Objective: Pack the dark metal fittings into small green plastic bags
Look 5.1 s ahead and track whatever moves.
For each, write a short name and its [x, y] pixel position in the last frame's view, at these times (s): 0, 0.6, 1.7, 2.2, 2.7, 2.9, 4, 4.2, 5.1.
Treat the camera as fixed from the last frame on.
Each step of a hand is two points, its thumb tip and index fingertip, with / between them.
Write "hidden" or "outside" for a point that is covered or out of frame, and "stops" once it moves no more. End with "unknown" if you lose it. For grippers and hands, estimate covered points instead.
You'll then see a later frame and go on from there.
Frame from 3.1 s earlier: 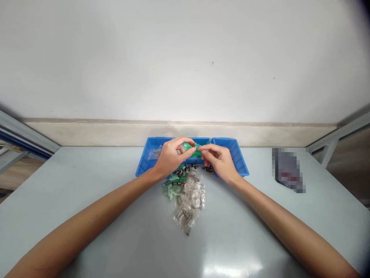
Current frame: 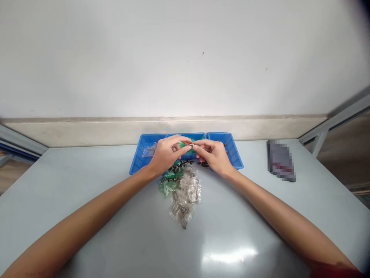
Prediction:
small dark metal fitting: [193, 145] [192, 144] [192, 143] [191, 146] [192, 149] [194, 146] [214, 146] hidden hidden
right hand: [193, 148]/[191, 149] [197, 144]/[194, 147] [196, 145]/[194, 147] [193, 151]/[191, 147] [192, 151]/[191, 150] [196, 145]/[196, 147] [216, 146]/[214, 149] [202, 173]/[203, 176] [190, 194]/[190, 189]

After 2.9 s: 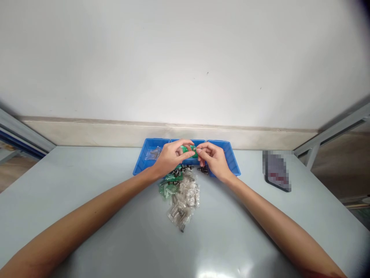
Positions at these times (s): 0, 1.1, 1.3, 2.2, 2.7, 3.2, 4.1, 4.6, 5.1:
small dark metal fitting: [195, 150] [214, 151] hidden hidden hidden hidden hidden hidden hidden
small clear plastic bag of parts: hidden hidden hidden [187, 180] [191, 153] [195, 147] [192, 151] stops
left hand: [194, 152]/[193, 147] [190, 149]/[192, 149] [190, 149]/[192, 148] [190, 149]/[193, 148] [188, 144]/[192, 148] [192, 150]/[192, 151] stops
right hand: [197, 149]/[197, 151] [215, 151]/[214, 154] [202, 176]/[202, 179] [189, 197]/[189, 191] [195, 155]/[200, 157] [194, 152]/[195, 154] [195, 153]/[197, 155] stops

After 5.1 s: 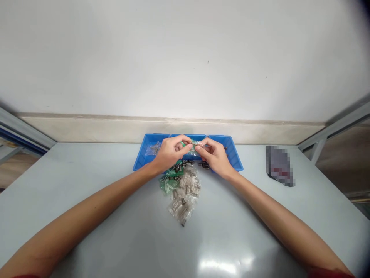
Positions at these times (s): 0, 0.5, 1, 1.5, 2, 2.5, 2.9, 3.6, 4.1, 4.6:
small clear plastic bag of parts: [193, 148] [194, 148] [194, 148] [188, 138] [159, 139] [153, 150] stops
small dark metal fitting: hidden hidden hidden hidden hidden hidden hidden [182, 167] [197, 146] [195, 145]
left hand: [193, 146]/[191, 146] [193, 146]/[192, 145] [192, 146]/[192, 146] [183, 133]/[182, 131] [157, 132]/[159, 131] [181, 138]/[182, 137] [180, 142]/[183, 139] [183, 143]/[185, 142] [188, 144]/[189, 144] [192, 146]/[192, 146]
right hand: [196, 147]/[199, 151] [197, 148]/[197, 148] [197, 147]/[198, 147] [199, 145]/[198, 142] [198, 147]/[197, 147] [198, 148]/[196, 148] [187, 164]/[183, 166] [185, 170]/[184, 172] [197, 148]/[199, 147] [196, 147]/[200, 147]

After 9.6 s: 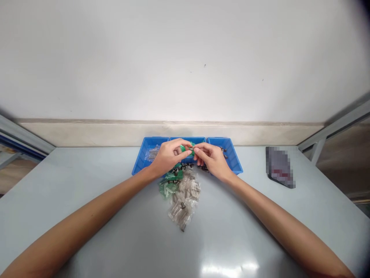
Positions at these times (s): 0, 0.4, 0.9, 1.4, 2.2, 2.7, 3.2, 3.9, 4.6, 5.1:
small dark metal fitting: [193, 148] [192, 148] [191, 147] [192, 147] [192, 145] [192, 147] [193, 148] [217, 150] hidden hidden
right hand: [194, 149]/[192, 153] [194, 150]/[191, 153] [194, 151]/[191, 154] [194, 150]/[191, 154] [194, 151]/[191, 148] [193, 152]/[191, 149] [193, 151]/[193, 151] [223, 150]/[220, 153] [199, 169]/[198, 174] [195, 182]/[193, 183]

